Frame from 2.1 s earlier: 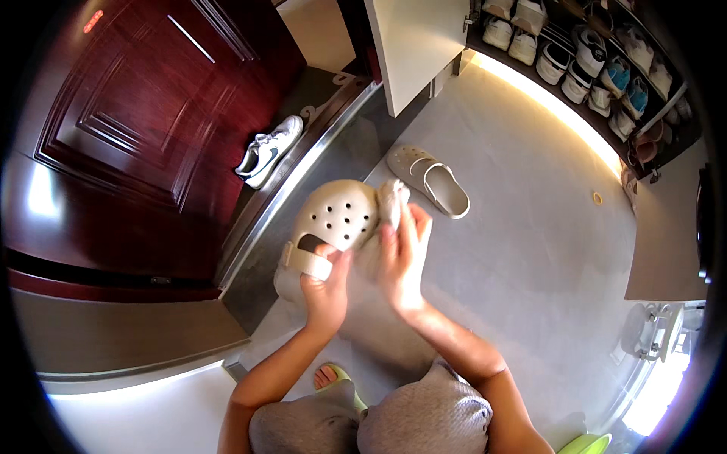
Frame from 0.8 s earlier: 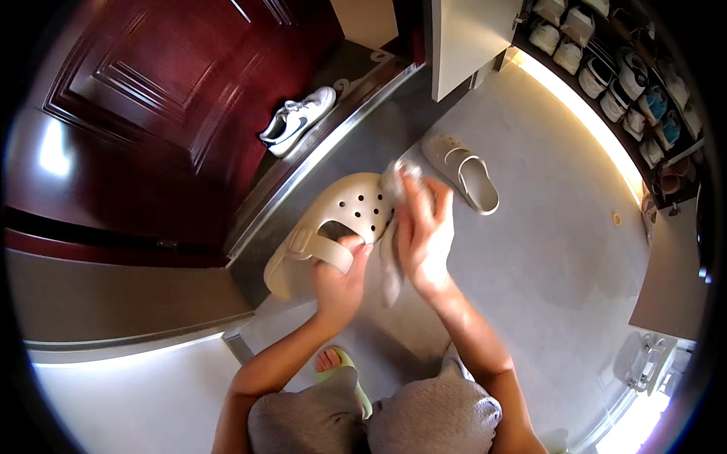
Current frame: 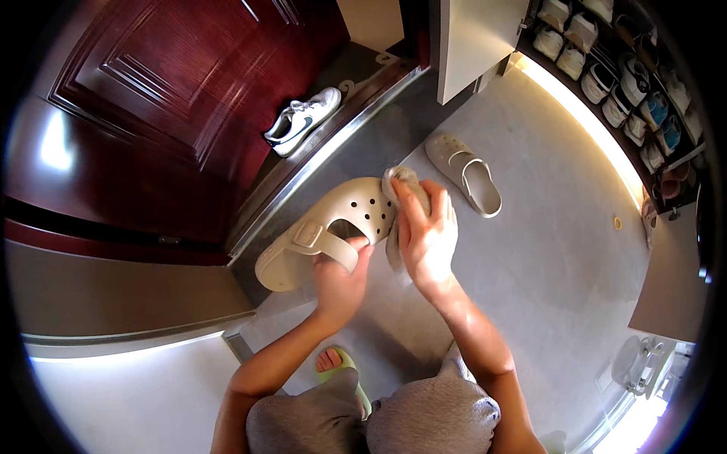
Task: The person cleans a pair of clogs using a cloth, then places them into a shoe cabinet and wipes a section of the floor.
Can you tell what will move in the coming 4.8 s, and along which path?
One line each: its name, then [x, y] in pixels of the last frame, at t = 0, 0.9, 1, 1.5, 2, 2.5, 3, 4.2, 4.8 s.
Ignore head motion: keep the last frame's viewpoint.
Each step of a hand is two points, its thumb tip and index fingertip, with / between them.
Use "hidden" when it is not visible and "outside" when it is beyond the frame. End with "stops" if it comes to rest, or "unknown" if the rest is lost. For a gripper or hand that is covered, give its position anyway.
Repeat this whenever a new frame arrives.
beige clog: [324, 227] [314, 235] [320, 229] [332, 203] [356, 226] [337, 241] [311, 233] [324, 242] [322, 242]
grey-white cloth: [400, 195] [354, 223] [396, 222] [417, 226] [437, 221] [406, 197] [343, 233] [386, 213] [350, 224]
left hand: [369, 247]/[366, 241] [362, 253]/[366, 236] [366, 252]/[370, 238] [331, 231]/[339, 214] [346, 234]/[359, 219] [365, 253]/[364, 245] [348, 253]/[346, 239] [359, 254]/[355, 233] [344, 250]/[345, 236]
right hand: [401, 211]/[393, 182] [377, 237]/[356, 209] [404, 215]/[399, 187] [389, 241]/[415, 202] [447, 198]/[456, 178] [417, 219]/[403, 187] [366, 260]/[342, 236] [387, 241]/[373, 209] [364, 252]/[351, 222]

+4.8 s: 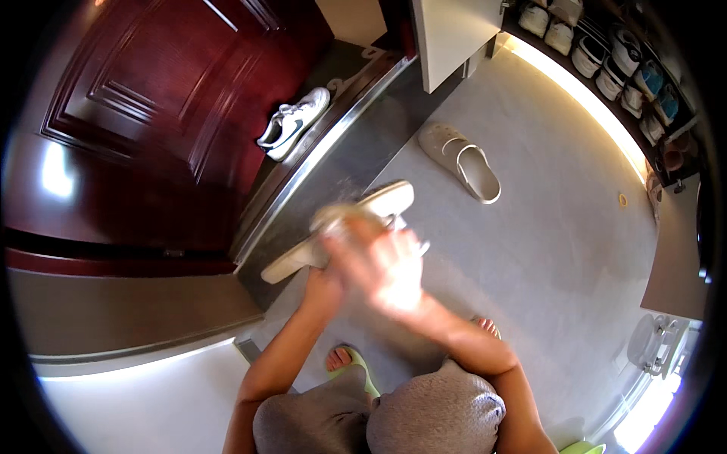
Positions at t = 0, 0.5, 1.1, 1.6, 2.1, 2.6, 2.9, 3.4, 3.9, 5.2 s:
beige clog: [321, 243] [317, 232] [342, 222] [336, 222] [330, 218] [341, 226] [338, 232] [335, 240] [325, 232] [303, 213]
grey-white cloth: [343, 224] [349, 208] [440, 205] [417, 186] [348, 216] [413, 178] [397, 189] [372, 210] [333, 245] [342, 236]
left hand: [343, 249]/[344, 236] [327, 236]/[342, 217] [299, 233]/[323, 214] [291, 240]/[319, 218] [310, 239]/[344, 220] [311, 237]/[344, 214] [315, 237]/[353, 219] [306, 223]/[361, 214] [280, 224]/[357, 216] [239, 221]/[318, 190]
right hand: [360, 251]/[342, 223] [361, 243]/[348, 208] [451, 194]/[459, 163] [414, 214]/[415, 171] [365, 255]/[356, 220] [421, 204]/[410, 166] [408, 218]/[396, 185] [386, 238]/[366, 211] [356, 278]/[330, 255] [359, 262]/[333, 241]

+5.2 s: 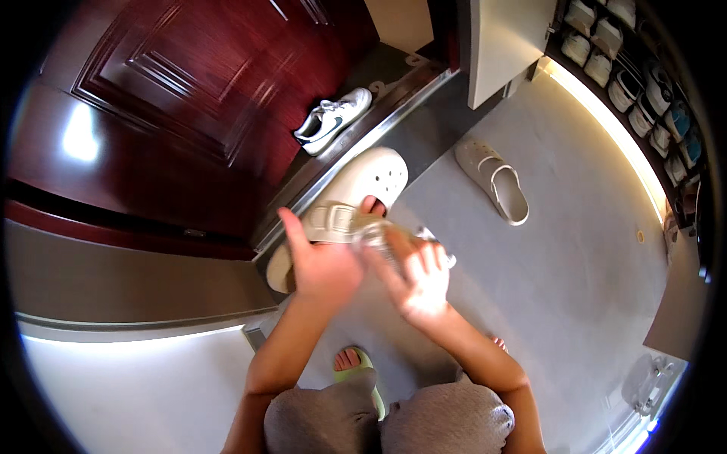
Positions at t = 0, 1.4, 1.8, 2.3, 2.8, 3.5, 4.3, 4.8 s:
beige clog: [341, 210] [359, 195] [377, 198] [365, 190] [347, 185] [325, 190] [398, 234] [401, 233]
grey-white cloth: [378, 238] [412, 253] [397, 232] [378, 236] [371, 235] [390, 300] [431, 250] [425, 243]
left hand: [274, 209]/[358, 188] [289, 211]/[341, 185] [347, 217]/[384, 204] [318, 217]/[356, 190] [290, 212]/[326, 177] [277, 207]/[306, 179] [393, 225]/[399, 222] [395, 222]/[402, 224]
right hand: [390, 266]/[369, 241] [415, 265]/[421, 224] [401, 259]/[404, 210] [383, 266]/[361, 237] [376, 263]/[358, 235] [394, 282]/[388, 252] [426, 240]/[406, 225] [412, 267]/[389, 259]

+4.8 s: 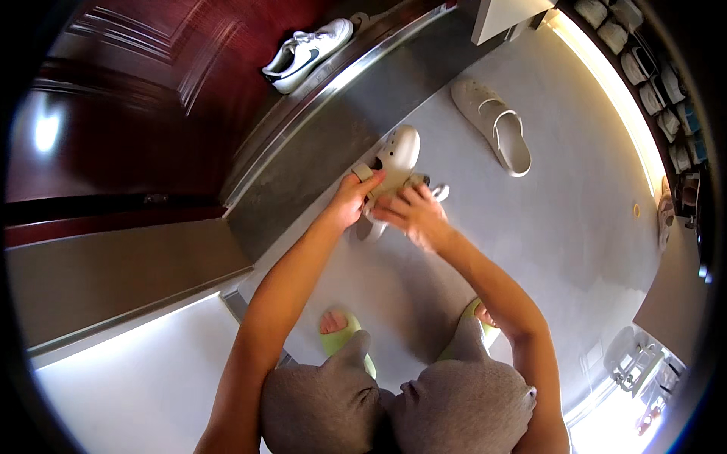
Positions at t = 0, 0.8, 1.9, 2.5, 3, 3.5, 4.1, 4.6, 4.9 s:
beige clog: [386, 179] [381, 180] [363, 180] [373, 177] [407, 188] [403, 220] [404, 184] [394, 185] [403, 173]
grey-white cloth: [415, 192] [389, 221] [399, 243] [447, 229] [419, 212] [427, 189] [415, 210] [430, 188] [395, 193]
left hand: [380, 168]/[388, 170] [372, 168]/[377, 166] [350, 183]/[351, 181] [364, 204]/[380, 184] [405, 201]/[410, 169] [404, 209]/[401, 173] [400, 208]/[404, 169] [385, 193]/[387, 161] [370, 200]/[369, 174]
right hand: [399, 218]/[374, 210] [380, 240]/[363, 234] [396, 252]/[379, 236] [475, 215]/[452, 194] [417, 237]/[402, 220] [432, 213]/[425, 183] [415, 233]/[404, 209] [433, 202]/[435, 163] [399, 218]/[387, 189]

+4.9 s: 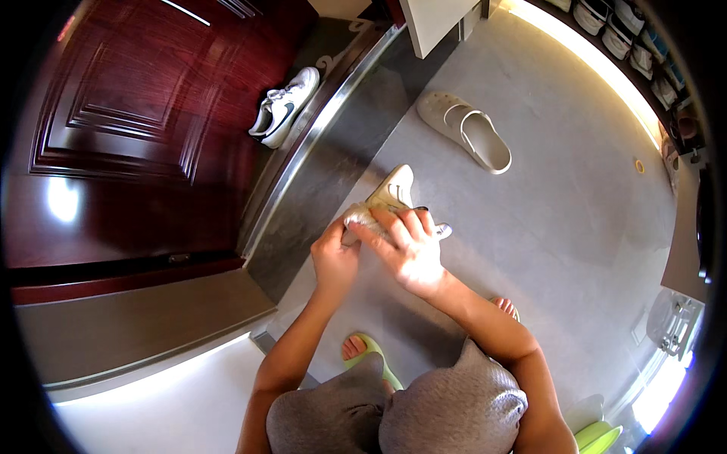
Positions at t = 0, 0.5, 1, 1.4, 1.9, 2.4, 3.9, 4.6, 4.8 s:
beige clog: [384, 199] [369, 213] [370, 223] [367, 218] [346, 209] [386, 216] stops
grey-white cloth: [369, 220] [394, 198] [405, 190] [414, 194] [419, 195] [491, 207] [433, 183] [416, 208] [418, 249]
left hand: [357, 230]/[351, 206] [355, 233]/[347, 212] [342, 253]/[345, 223] [341, 243]/[336, 219] [318, 238]/[316, 228] [357, 249]/[324, 222] [386, 256]/[356, 224] stops
right hand: [380, 242]/[358, 218] [394, 204]/[381, 180] [404, 205]/[390, 189] [406, 195]/[390, 174] [428, 187]/[431, 154] [486, 200]/[509, 167] [434, 184]/[447, 162] [411, 215]/[419, 195] [412, 219]/[419, 204]

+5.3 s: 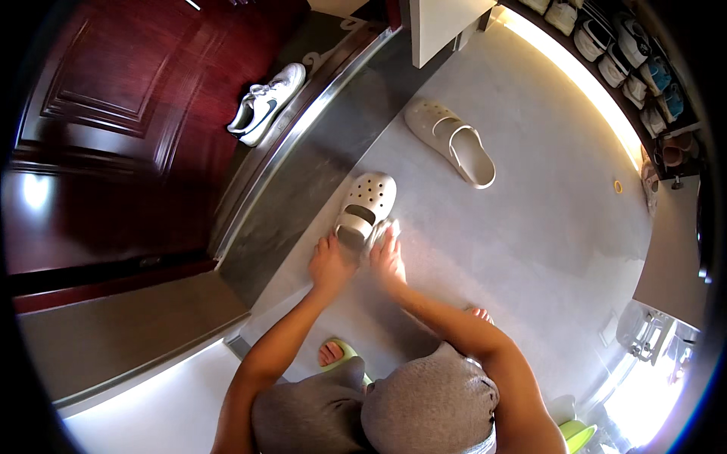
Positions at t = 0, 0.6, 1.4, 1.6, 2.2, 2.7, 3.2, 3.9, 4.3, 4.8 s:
beige clog: [363, 212] [349, 202] [353, 160] [364, 179] [409, 125] [490, 134] [495, 134] [550, 36] hidden hidden
beige clog: [451, 142] [451, 142] [451, 142] [451, 142] [506, 131] [587, 148] [587, 147] hidden hidden hidden
grey-white cloth: [384, 237] [378, 247] [367, 275] [367, 275] [367, 275] [367, 275] [367, 275] hidden hidden hidden
left hand: [360, 261]/[332, 230] [353, 249]/[325, 230] [343, 205]/[346, 188] [355, 216]/[343, 198] [429, 152]/[396, 146] [501, 164]/[477, 145] [526, 158]/[506, 145] [588, 75]/[575, 65] unknown
right hand: [368, 246]/[381, 226] [365, 253]/[366, 231] [473, 169]/[480, 145] [452, 159]/[467, 143] [470, 167]/[471, 171] [528, 190]/[527, 196] [524, 186]/[524, 192] [586, 129]/[575, 111] unknown

